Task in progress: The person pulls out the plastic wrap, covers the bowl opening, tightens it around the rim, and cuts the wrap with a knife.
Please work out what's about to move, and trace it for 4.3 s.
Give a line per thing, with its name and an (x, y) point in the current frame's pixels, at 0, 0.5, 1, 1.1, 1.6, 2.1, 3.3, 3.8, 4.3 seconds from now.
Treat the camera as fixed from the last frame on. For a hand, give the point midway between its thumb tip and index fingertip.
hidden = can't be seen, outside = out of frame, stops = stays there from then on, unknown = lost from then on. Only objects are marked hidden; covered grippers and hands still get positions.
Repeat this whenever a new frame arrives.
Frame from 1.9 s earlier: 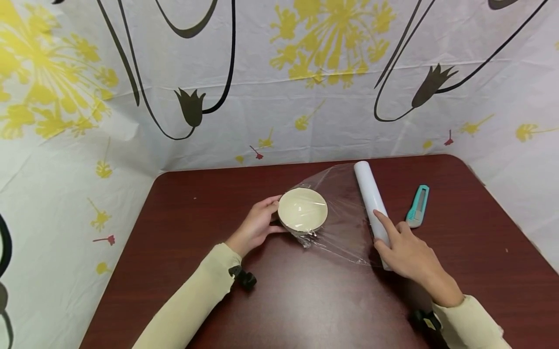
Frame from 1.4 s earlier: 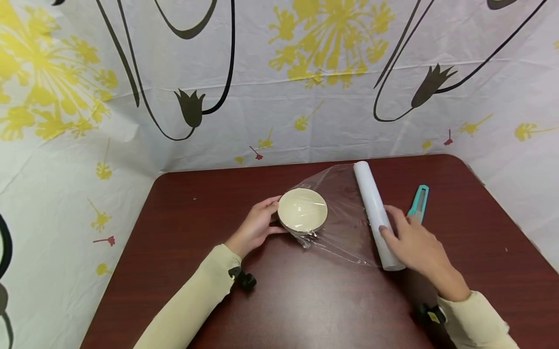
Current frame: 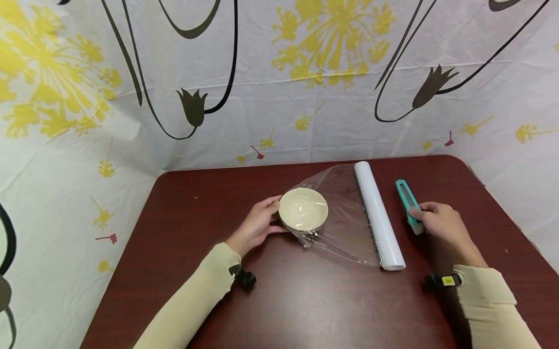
teal utility knife: (410, 207) (410, 201) (402, 199) (400, 200) (377, 186) (364, 181) (362, 186) stops
left hand: (287, 198) (288, 199) (291, 186) (295, 182) (316, 168) (331, 162) (337, 167) stops
right hand: (422, 209) (416, 203) (410, 203) (407, 201) (379, 182) (366, 177) (365, 185) stops

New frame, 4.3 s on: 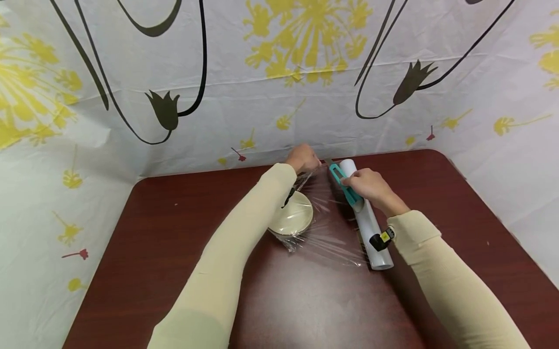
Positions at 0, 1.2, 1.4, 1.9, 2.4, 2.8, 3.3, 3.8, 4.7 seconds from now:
teal utility knife: (346, 186) (345, 187) (345, 189) (344, 188) (347, 190) (349, 196) (350, 204) (354, 213) (360, 237)
right hand: (350, 186) (349, 187) (349, 187) (349, 186) (348, 188) (351, 194) (361, 200) (357, 212) (362, 235)

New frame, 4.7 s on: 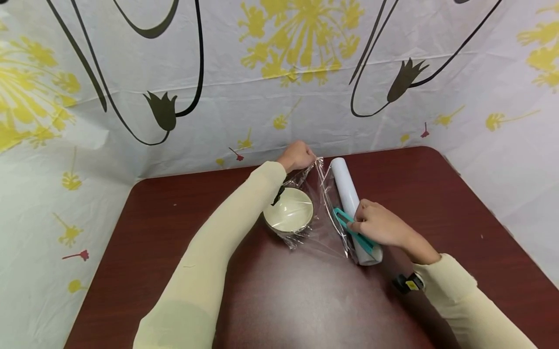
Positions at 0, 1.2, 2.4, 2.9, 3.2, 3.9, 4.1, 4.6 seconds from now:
teal utility knife: (356, 233) (379, 277) (396, 285) (385, 247) (383, 231) (388, 201) (397, 197) (403, 191)
left hand: (316, 161) (312, 159) (303, 164) (288, 180) (282, 189) (276, 202) stops
right hand: (358, 230) (381, 269) (400, 280) (389, 244) (387, 227) (390, 195) (396, 190) (402, 181)

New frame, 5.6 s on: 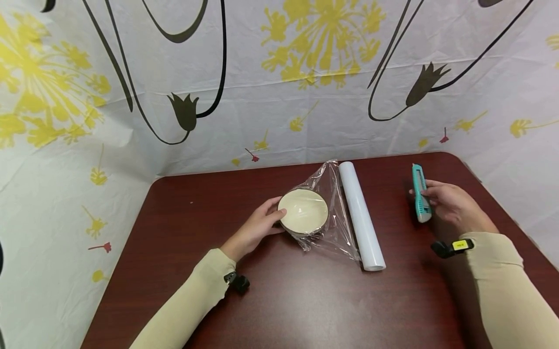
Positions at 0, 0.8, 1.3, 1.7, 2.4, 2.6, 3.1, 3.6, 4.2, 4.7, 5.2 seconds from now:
right hand: (426, 185) (429, 188) (432, 189) (430, 191) (432, 199) (432, 200) (420, 194) (360, 221) (343, 227) (339, 226) (337, 228)

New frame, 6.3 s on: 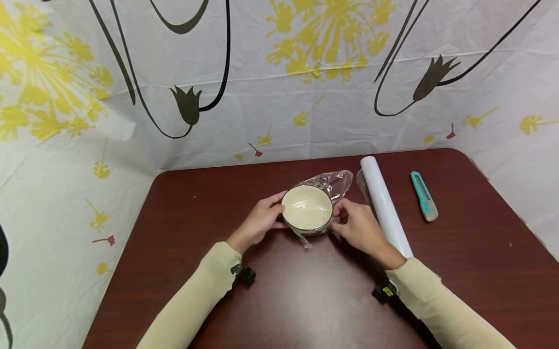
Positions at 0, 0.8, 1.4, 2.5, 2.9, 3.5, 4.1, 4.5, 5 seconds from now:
right hand: (338, 220) (336, 221) (333, 222) (347, 201) (338, 188) (339, 195) (331, 203) (331, 190) (311, 180)

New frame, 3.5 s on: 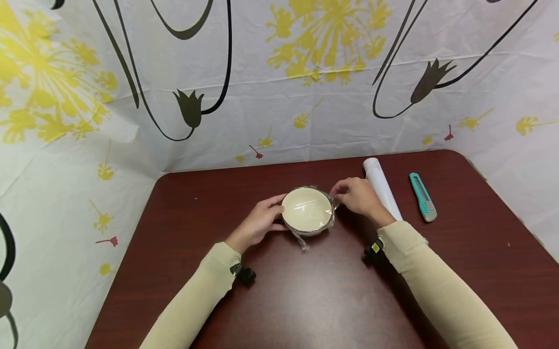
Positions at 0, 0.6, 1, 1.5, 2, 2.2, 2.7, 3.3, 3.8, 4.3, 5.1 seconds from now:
right hand: (339, 196) (331, 204) (331, 191) (311, 182) (312, 191) (314, 190) (329, 197) (331, 212) stops

